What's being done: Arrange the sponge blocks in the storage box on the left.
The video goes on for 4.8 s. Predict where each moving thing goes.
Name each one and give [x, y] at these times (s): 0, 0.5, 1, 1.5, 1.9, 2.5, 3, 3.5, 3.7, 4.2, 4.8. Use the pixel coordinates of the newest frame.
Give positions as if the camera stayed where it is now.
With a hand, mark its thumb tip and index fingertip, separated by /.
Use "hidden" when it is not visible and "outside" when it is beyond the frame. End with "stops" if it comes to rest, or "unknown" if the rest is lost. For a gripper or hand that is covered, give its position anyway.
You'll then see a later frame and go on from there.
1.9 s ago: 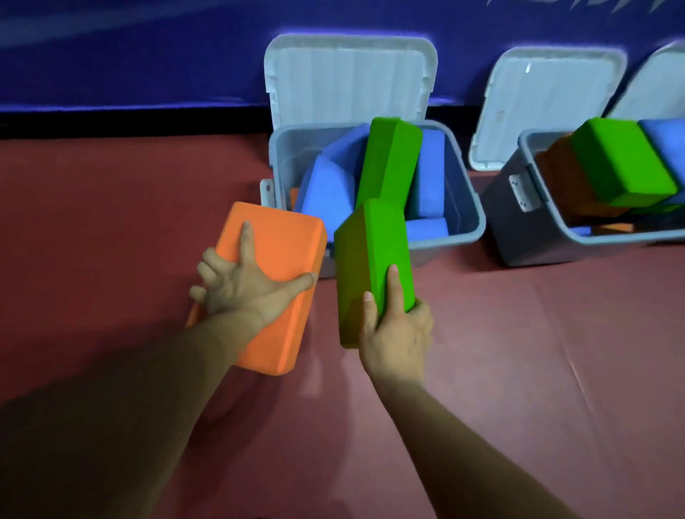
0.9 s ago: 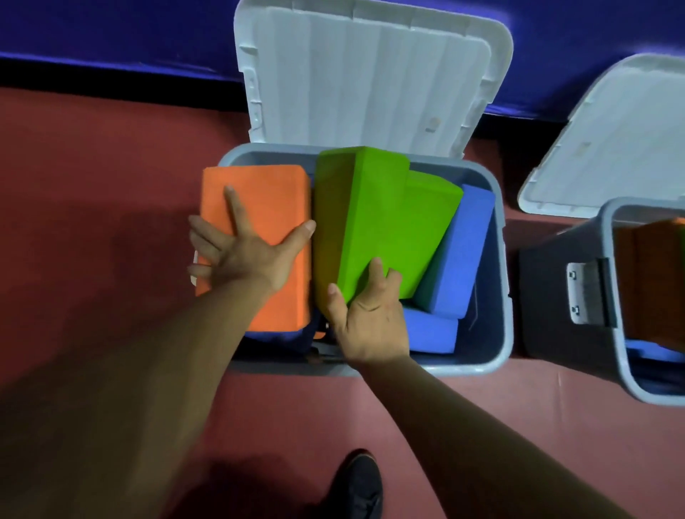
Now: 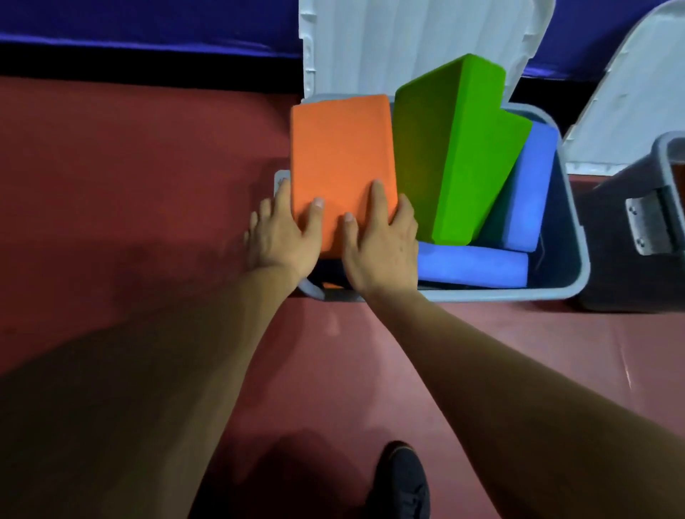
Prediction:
orange sponge block: [344, 171] [304, 155] [285, 148] [232, 169] [216, 268] [209, 273] stops
green sponge block: [447, 150] [447, 150] [447, 150] [447, 150] [447, 150] [447, 150] [450, 141] [439, 154] [437, 158] [341, 138] [148, 246]
left hand: [314, 198]/[281, 174] [289, 191]/[255, 163] [239, 207]/[244, 194] [194, 196]/[166, 178] [188, 280]/[172, 265] [196, 208]/[190, 191] [273, 220]/[268, 191] [330, 234]/[316, 194] [341, 232]/[327, 191] [281, 210]/[258, 164] [134, 223]/[113, 197]
right hand: [348, 213]/[378, 181] [317, 199]/[338, 165] [280, 192]/[294, 145] [262, 216]/[285, 180] [235, 285]/[241, 261] [226, 230]/[232, 219] [360, 216]/[380, 171] [404, 215]/[461, 180] [412, 206]/[467, 172] [351, 183]/[394, 139] [178, 244]/[209, 211]

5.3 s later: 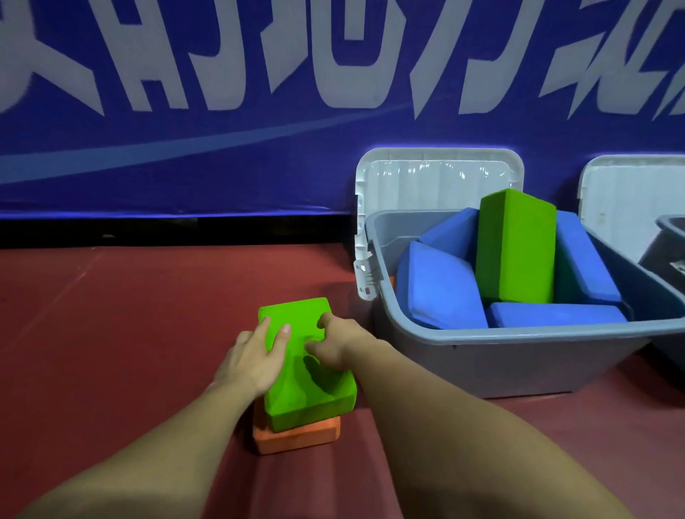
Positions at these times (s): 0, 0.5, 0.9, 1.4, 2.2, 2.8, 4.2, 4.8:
green sponge block: [306, 362] [330, 354] stops
blue sponge block: [440, 287] [440, 287] [448, 290] [440, 288] [395, 219] [291, 342] [306, 334] [306, 334]
green sponge block: [516, 248] [516, 248] [516, 248] [516, 248] [516, 248] [516, 248] [493, 271] [502, 251]
left hand: [284, 323]/[265, 313] [337, 247]/[318, 236] [461, 251]/[431, 240] [456, 268]/[423, 257] [405, 218]/[373, 197] [285, 308]/[264, 301] [436, 263]/[409, 257] [435, 250]/[409, 238]
right hand: [308, 343]/[323, 322] [358, 263]/[363, 246] [486, 262]/[504, 247] [476, 287]/[485, 285] [415, 220]/[425, 201] [293, 319]/[305, 295] [467, 264]/[501, 226] [455, 238]/[492, 212]

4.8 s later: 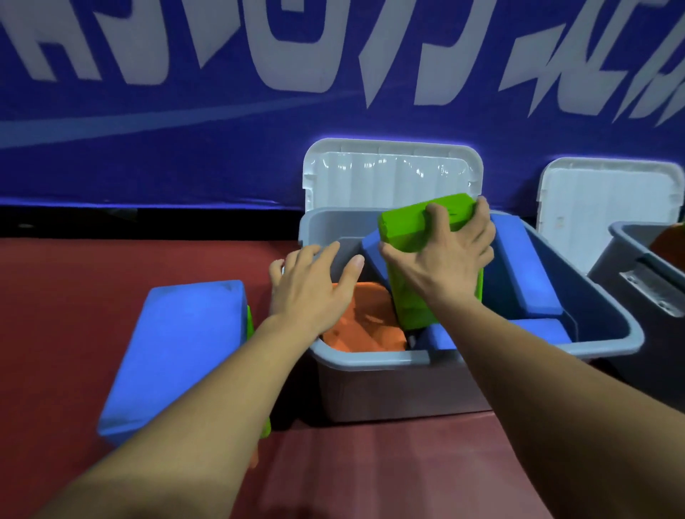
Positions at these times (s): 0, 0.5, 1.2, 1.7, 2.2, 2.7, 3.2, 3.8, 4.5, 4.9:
green sponge block: [430, 260] [287, 197] [158, 316] [177, 330] stops
blue sponge block: [514, 333] [514, 333] [514, 333] [514, 333] [514, 333] [514, 333] [518, 330] [495, 320] [492, 312] [441, 263]
orange sponge block: [366, 320] [366, 320] [366, 320] [366, 320] [366, 320] [366, 320] [361, 313] [364, 321] [362, 316] [355, 312]
left hand: [356, 257]/[335, 241] [229, 191]/[211, 134] [112, 261]/[87, 256] [164, 276]/[148, 267] [308, 238]/[279, 218] [407, 273]/[383, 270] [421, 290]/[401, 287] [407, 266]/[389, 260] [398, 261]/[384, 264] [378, 231]/[362, 228]
right hand: [383, 243]/[428, 214] [207, 138]/[292, 70] [176, 276]/[205, 252] [215, 289]/[231, 278] [333, 276]/[340, 269] [420, 317]/[434, 306] [434, 335]/[443, 308] [423, 302]/[421, 271] [416, 295]/[415, 265] [453, 213]/[462, 178]

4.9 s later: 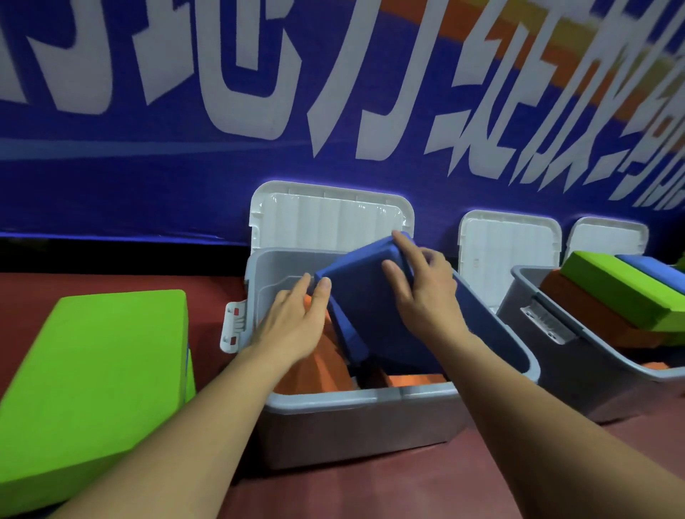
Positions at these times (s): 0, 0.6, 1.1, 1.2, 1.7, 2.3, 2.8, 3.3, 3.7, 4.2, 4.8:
blue sponge block: [380, 305] [139, 278] [118, 357] [98, 350] stops
orange sponge block: [319, 358] [319, 358] [319, 358] [319, 358] [319, 358] [334, 351] [316, 352] [309, 331] [321, 337] [305, 330] [306, 332]
left hand: [325, 277]/[310, 271] [94, 194]/[49, 156] [91, 232]/[63, 219] [157, 214]/[141, 213] [340, 279]/[314, 272] [338, 306]/[306, 295] [337, 304]/[306, 308] [312, 278]/[301, 277] [318, 251]/[304, 257] [318, 267]/[307, 258] [315, 267]/[307, 266]
right hand: [390, 262]/[396, 232] [194, 191]/[216, 213] [158, 249]/[191, 245] [200, 244]/[236, 237] [373, 281]/[397, 261] [351, 304]/[365, 298] [333, 310]/[335, 307] [337, 270]/[324, 288] [341, 256]/[322, 277] [333, 263]/[310, 292] [330, 284]/[329, 271]

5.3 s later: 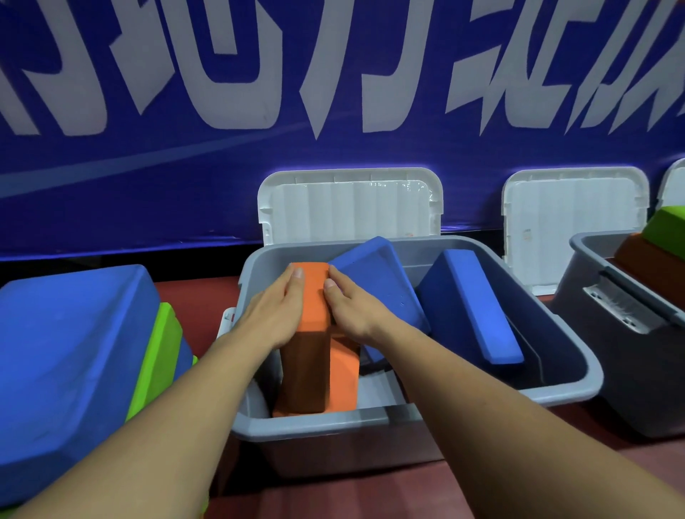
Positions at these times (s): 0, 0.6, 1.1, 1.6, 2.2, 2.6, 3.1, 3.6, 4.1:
orange sponge block: [307, 334] [301, 323] [287, 319] stops
orange sponge block: [340, 380] [340, 380] [340, 380] [336, 364] [331, 379] [338, 369] [365, 365] [339, 349] [301, 336]
left hand: [300, 268]/[294, 260] [298, 271]/[289, 255] [328, 339]/[295, 351] [345, 370]/[280, 378] [350, 398]/[269, 398] [358, 365]/[291, 387] [335, 321]/[307, 354] [314, 296]/[283, 366] [301, 323]/[277, 355]
right hand: [326, 280]/[330, 265] [312, 282]/[318, 264] [367, 314]/[369, 300] [352, 346]/[367, 338] [341, 369]/[351, 371] [382, 322]/[373, 340] [390, 292]/[383, 327] [357, 287]/[364, 311] [325, 293]/[302, 313]

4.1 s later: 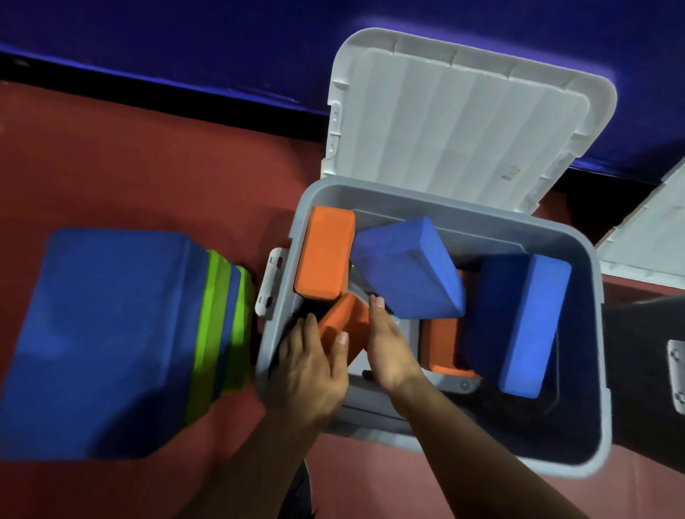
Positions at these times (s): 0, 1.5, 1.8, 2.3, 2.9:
orange sponge block: [325, 253] [325, 253] [325, 253] [325, 253] [340, 253]
orange sponge block: [342, 326] [374, 338] stops
blue sponge block: [409, 269] [467, 257] [517, 287] [512, 288] [506, 287]
left hand: [345, 335]/[317, 324] [472, 264]/[460, 256] [516, 278]/[499, 259] [503, 287]/[480, 265] [375, 258]/[352, 240]
right hand: [379, 296]/[349, 299] [495, 258]/[484, 263] [546, 285]/[531, 283] [542, 292]/[540, 278] [422, 259]/[417, 250]

